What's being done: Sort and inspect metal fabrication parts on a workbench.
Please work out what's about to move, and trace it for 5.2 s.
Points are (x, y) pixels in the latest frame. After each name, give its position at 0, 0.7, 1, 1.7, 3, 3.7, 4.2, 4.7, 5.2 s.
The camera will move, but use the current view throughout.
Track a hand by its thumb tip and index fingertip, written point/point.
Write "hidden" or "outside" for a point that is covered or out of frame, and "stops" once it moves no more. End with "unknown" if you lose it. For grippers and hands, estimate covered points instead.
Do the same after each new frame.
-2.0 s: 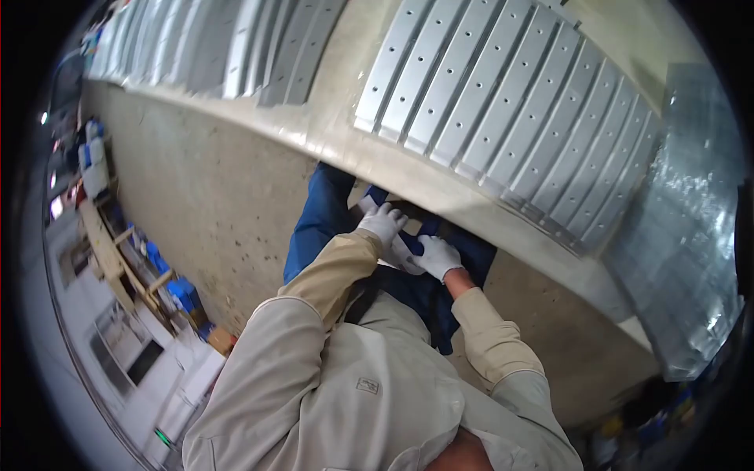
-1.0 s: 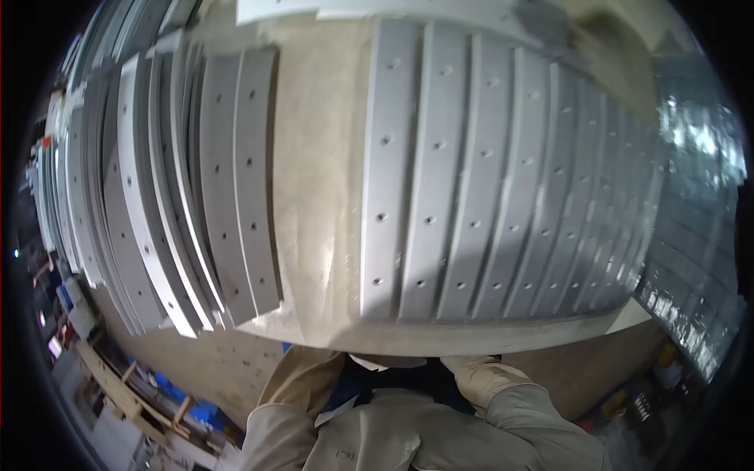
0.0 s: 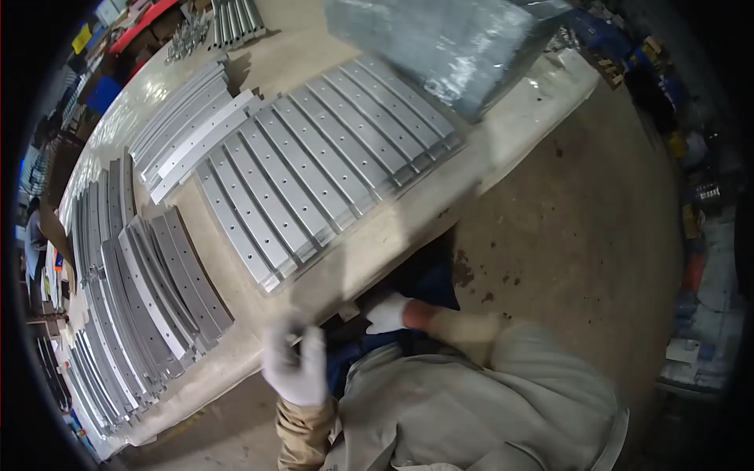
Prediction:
tray filled with silver metal strips: (328, 162) (340, 149) (343, 149) (340, 159) (349, 154) stops
left hand: (323, 334)/(295, 308) (271, 259)/(245, 246) (261, 263)/(239, 249) (262, 260)/(240, 256) (274, 242)/(258, 235) (265, 263)/(240, 255) (318, 269)/(265, 240) (325, 274)/(278, 245) (323, 271)/(274, 243)
right hand: (369, 331)/(370, 321) (468, 121)/(463, 115) (469, 119)/(468, 116) (469, 122)/(467, 114) (471, 117)/(475, 123) (473, 118)/(472, 126) (477, 117)/(475, 115) (468, 84)/(483, 54) (511, 2)/outside

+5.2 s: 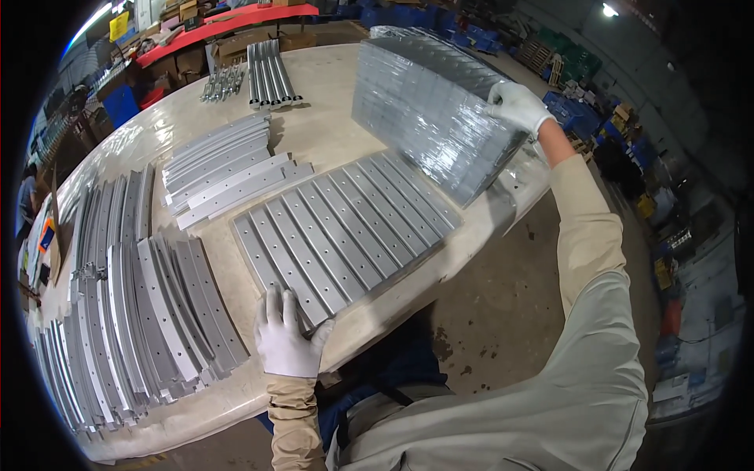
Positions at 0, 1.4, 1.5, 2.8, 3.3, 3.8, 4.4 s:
clear ribbed plastic tray: (445, 65) (445, 65) (445, 65) (449, 81) (447, 79) (453, 81) (458, 71)
left hand: (331, 322)/(289, 293) (325, 323)/(288, 296) (325, 323)/(288, 296) (301, 321)/(283, 302) stops
right hand: (489, 105)/(500, 102) (522, 125)/(522, 119) (519, 126)/(521, 120) (537, 100)/(539, 98) (536, 106)/(540, 104) (547, 82)/(548, 80) (549, 78)/(553, 80)

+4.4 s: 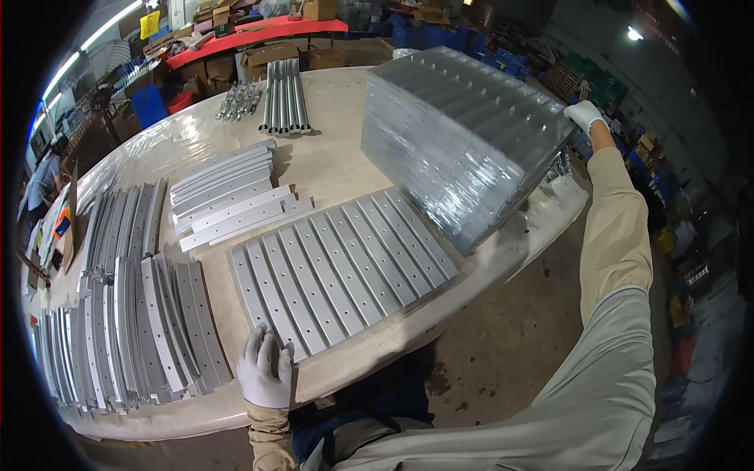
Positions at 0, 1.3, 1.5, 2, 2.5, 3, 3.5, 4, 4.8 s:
clear ribbed plastic tray: (474, 100) (463, 105) (468, 106) (480, 104) (484, 101) (493, 104) (498, 105) (493, 107) (516, 98)
clear ribbed plastic tray: (474, 102) (463, 108) (467, 109) (479, 106) (485, 102) (498, 107) (506, 108) (501, 111) (532, 106)
left hand: (284, 354)/(270, 335) (289, 349)/(273, 335) (290, 348)/(275, 335) (285, 340)/(271, 321) (517, 186)/(518, 156) (512, 163)/(497, 147) (515, 138)/(496, 128) (514, 144)/(495, 134) (517, 89)/(481, 74)
right hand: (568, 111)/(572, 112) (561, 130)/(567, 138) (564, 133)/(567, 140) (567, 113)/(568, 122) (562, 113)/(564, 119) (572, 111)/(562, 107) (569, 126)/(567, 118) (567, 133)/(565, 125) (479, 170)/(483, 160)

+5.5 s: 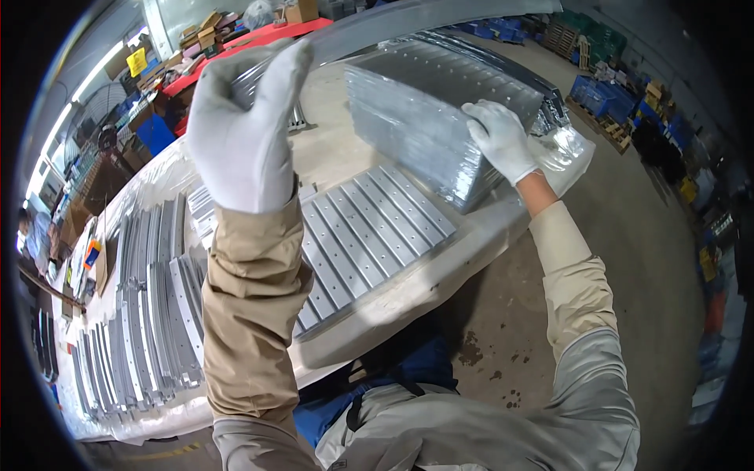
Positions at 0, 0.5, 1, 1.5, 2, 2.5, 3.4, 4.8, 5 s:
clear ribbed plastic tray: (383, 26) (349, 189) (314, 259) (294, 244) (333, 228) (335, 233) (318, 262) (273, 115) (288, 124)
clear ribbed plastic tray: (383, 28) (348, 193) (314, 261) (289, 249) (327, 234) (332, 238) (300, 176) (520, 204) (527, 206)
left hand: (304, 54)/(290, 58) (352, 346)/(312, 336) (339, 350)/(308, 344) (313, 323)/(299, 312) (324, 305)/(322, 298) (333, 307)/(329, 298) (284, 313)/(289, 304) (231, 163)/(227, 155) (258, 143)/(260, 144)
right hand: (474, 120)/(471, 105) (465, 226)/(467, 199) (394, 325)/(388, 295) (353, 320)/(350, 300) (386, 316)/(392, 293) (392, 311)/(408, 288) (329, 164)/(335, 128) (601, 274)/(609, 266) (608, 286)/(612, 272)

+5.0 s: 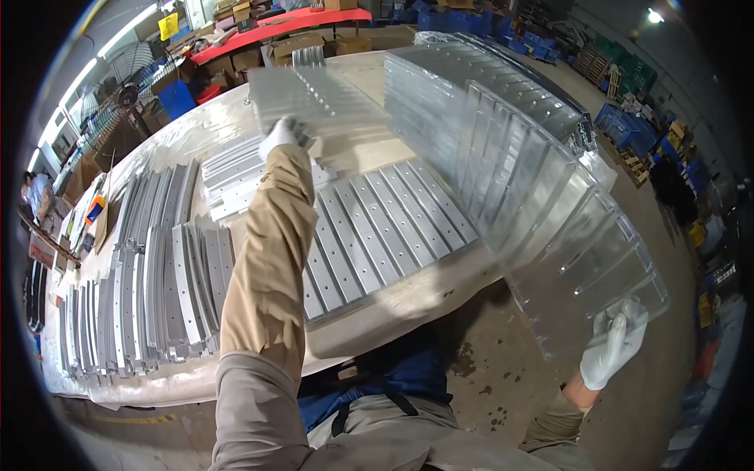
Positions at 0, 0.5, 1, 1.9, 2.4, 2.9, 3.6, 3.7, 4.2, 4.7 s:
clear ribbed plastic tray: (554, 221) (485, 208) (314, 240) (328, 238) (354, 285) (357, 305) (359, 296) (353, 289) (330, 353) (289, 402)
left hand: (282, 117)/(284, 119) (384, 241)/(381, 221) (313, 296)/(306, 280) (324, 290)/(301, 263) (287, 335)/(288, 321) (278, 354)/(281, 345) (263, 370)/(267, 353) (256, 371)/(257, 354) (170, 411)/(156, 394) (203, 438)/(189, 420)
right hand: (623, 313)/(627, 300) (481, 317)/(519, 268) (315, 316)/(316, 274) (353, 311)/(350, 286) (434, 272)/(439, 252) (386, 291)/(384, 279) (474, 260)/(479, 250) (482, 263)/(486, 254) (438, 308)/(436, 295) (360, 347)/(363, 329)

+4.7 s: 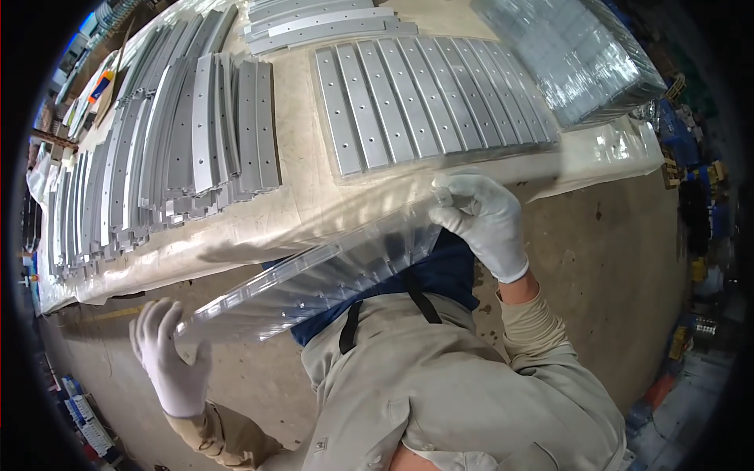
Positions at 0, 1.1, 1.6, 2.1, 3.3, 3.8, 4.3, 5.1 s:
clear ribbed plastic tray: (324, 277) (367, 265) (351, 292) (340, 287) (320, 290) (323, 293) (320, 293) (316, 295)
left hand: (193, 328)/(177, 304) (367, 301)/(358, 293) (409, 285)/(403, 232) (414, 278)/(411, 243) (382, 308)/(386, 290) (382, 305)/(378, 303) (390, 305)/(384, 303) (405, 290)/(400, 286)
right hand: (433, 213)/(444, 190) (409, 252)/(429, 230) (411, 252)/(426, 232) (418, 247)/(430, 237) (390, 296)/(391, 272) (402, 294)/(394, 266) (410, 290)/(402, 251) (412, 271)/(406, 248)

